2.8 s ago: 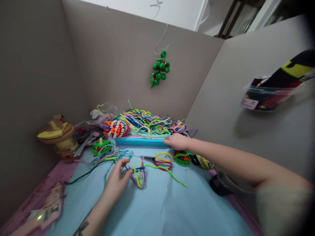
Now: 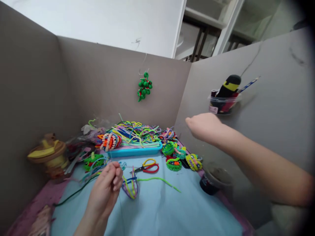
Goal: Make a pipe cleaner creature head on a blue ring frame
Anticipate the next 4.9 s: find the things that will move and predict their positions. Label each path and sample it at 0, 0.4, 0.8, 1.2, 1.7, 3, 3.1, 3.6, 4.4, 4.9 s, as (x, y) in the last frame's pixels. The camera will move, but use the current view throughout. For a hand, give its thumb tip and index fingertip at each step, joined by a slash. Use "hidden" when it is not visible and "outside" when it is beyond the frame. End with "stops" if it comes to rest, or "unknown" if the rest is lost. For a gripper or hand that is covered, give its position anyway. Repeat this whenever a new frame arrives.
multicolored pipe cleaner frame with blue ring: (131, 187) (131, 187) (131, 187) (131, 187) (131, 187) (131, 187) (131, 187) (137, 177) (139, 181) (140, 188)
left hand: (118, 165)/(119, 164) (120, 178)/(124, 173) (79, 192)/(80, 195) (66, 182)/(81, 162) (84, 192)/(89, 180) (95, 196)/(100, 192) (105, 197)/(108, 192) (134, 177)/(132, 182) (138, 181)/(138, 181) (142, 184)/(142, 185)
right hand: (194, 128)/(192, 127) (159, 203)/(156, 197) outside (130, 194)/(125, 198) outside (133, 163)/(126, 156) (146, 169)/(141, 165) (146, 175)/(143, 169) (145, 178)/(145, 165) (143, 179)/(141, 180)

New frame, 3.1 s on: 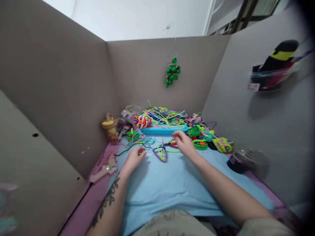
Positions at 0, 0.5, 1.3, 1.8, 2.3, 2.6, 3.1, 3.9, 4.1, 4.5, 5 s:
multicolored pipe cleaner frame with blue ring: (161, 153) (166, 147) (168, 149) (169, 154) (168, 148) (169, 151) (171, 150) (171, 151) (171, 152) (169, 153) (167, 152)
left hand: (146, 152)/(147, 151) (165, 143)/(163, 147) (168, 146)/(168, 147) (171, 148)/(171, 150) (166, 143)/(165, 145) (170, 146)/(169, 148) (170, 146)/(169, 148) (170, 145)/(168, 142) (170, 146)/(168, 148) (168, 146)/(168, 147) (166, 146)/(165, 147)
right hand: (175, 138)/(170, 135) (174, 144)/(171, 140) (174, 145)/(173, 136) (173, 145)/(170, 146) (178, 141)/(176, 135) (175, 144)/(173, 142) (176, 143)/(174, 138) (173, 145)/(172, 147) (174, 143)/(170, 146) (176, 141)/(171, 144) (174, 143)/(171, 142)

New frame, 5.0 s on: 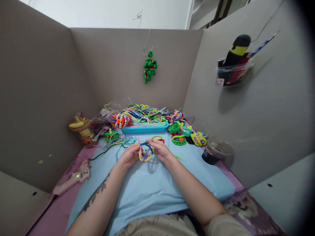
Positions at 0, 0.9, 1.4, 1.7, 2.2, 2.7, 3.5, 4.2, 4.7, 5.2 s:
multicolored pipe cleaner frame with blue ring: (145, 152) (145, 153) (146, 155) (147, 162) (146, 164) (148, 152) (143, 153) (146, 158) (143, 157) (143, 155)
left hand: (142, 146)/(141, 148) (143, 147)/(141, 145) (143, 148)/(144, 144) (145, 149)/(144, 146) (145, 150)/(145, 146) (144, 147)/(144, 145) (140, 146)/(138, 145) (147, 152)/(145, 151) (143, 148)/(141, 147) (143, 147)/(142, 146)
right hand: (149, 143)/(148, 142) (148, 146)/(147, 145) (147, 146)/(147, 146) (147, 146)/(148, 149) (146, 161)/(147, 159) (151, 143)/(148, 144) (148, 147)/(148, 139) (148, 144)/(146, 144) (145, 151)/(144, 152) (144, 152)/(143, 152)

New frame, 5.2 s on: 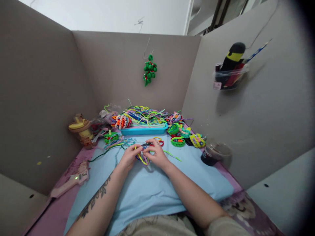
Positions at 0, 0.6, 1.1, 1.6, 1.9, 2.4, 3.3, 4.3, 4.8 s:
multicolored pipe cleaner frame with blue ring: (143, 157) (142, 154) (142, 151) (142, 149) (148, 153) (144, 150) (143, 150) (146, 158) (144, 157)
left hand: (143, 148)/(142, 148) (140, 146)/(139, 142) (141, 146)/(139, 143) (136, 145)/(136, 142) (142, 151)/(143, 148) (140, 146)/(140, 147) (139, 144)/(141, 150) (145, 150)/(147, 153) (143, 148)/(142, 153)
right hand: (144, 153)/(143, 153) (145, 151)/(143, 152) (144, 152)/(141, 154) (149, 145)/(146, 141) (151, 146)/(150, 141) (153, 143)/(153, 140) (152, 146)/(150, 145) (146, 151)/(145, 152) (147, 154)/(144, 149)

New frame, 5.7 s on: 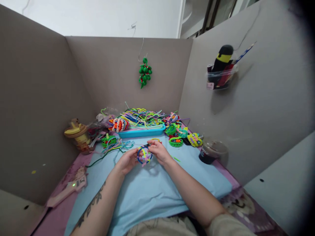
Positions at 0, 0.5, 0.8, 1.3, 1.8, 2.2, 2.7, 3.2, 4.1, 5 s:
multicolored pipe cleaner frame with blue ring: (144, 155) (144, 160) (144, 159) (147, 167) (150, 165) (148, 164) (141, 158) (143, 159) (137, 151) (145, 164)
left hand: (139, 150)/(142, 150) (143, 152)/(142, 156) (144, 152)/(142, 156) (150, 158)/(145, 164) (151, 157)/(148, 164) (149, 156)/(147, 161) (142, 149)/(141, 153) (142, 149)/(141, 154) (133, 146)/(133, 148) (145, 154)/(146, 157)
right hand: (148, 148)/(149, 143) (145, 149)/(145, 145) (146, 147)/(147, 143) (144, 149)/(143, 151) (145, 148)/(146, 150) (146, 147)/(147, 150) (143, 153)/(141, 155) (146, 150)/(146, 153) (148, 144)/(148, 143) (145, 150)/(146, 152)

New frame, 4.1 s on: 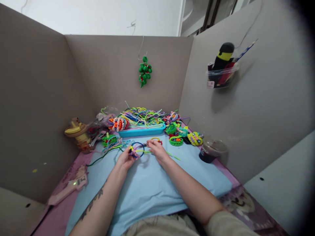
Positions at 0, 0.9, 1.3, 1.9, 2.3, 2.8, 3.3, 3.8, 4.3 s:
multicolored pipe cleaner frame with blue ring: (137, 150) (145, 162) (143, 157) (146, 164) (149, 164) (144, 159) (139, 151) (142, 151) (144, 153)
left hand: (133, 145)/(133, 147) (145, 153)/(146, 156) (141, 149)/(140, 153) (148, 154)/(145, 159) (147, 156)/(146, 159) (144, 152)/(144, 154) (136, 147)/(135, 150) (138, 147)/(139, 147) (140, 148)/(143, 148)
right hand: (148, 143)/(147, 142) (145, 149)/(146, 151) (147, 147)/(148, 149) (145, 148)/(146, 149) (146, 148)/(146, 150) (144, 155)/(143, 156) (150, 144)/(148, 143) (148, 146)/(148, 148) (147, 145)/(150, 148)

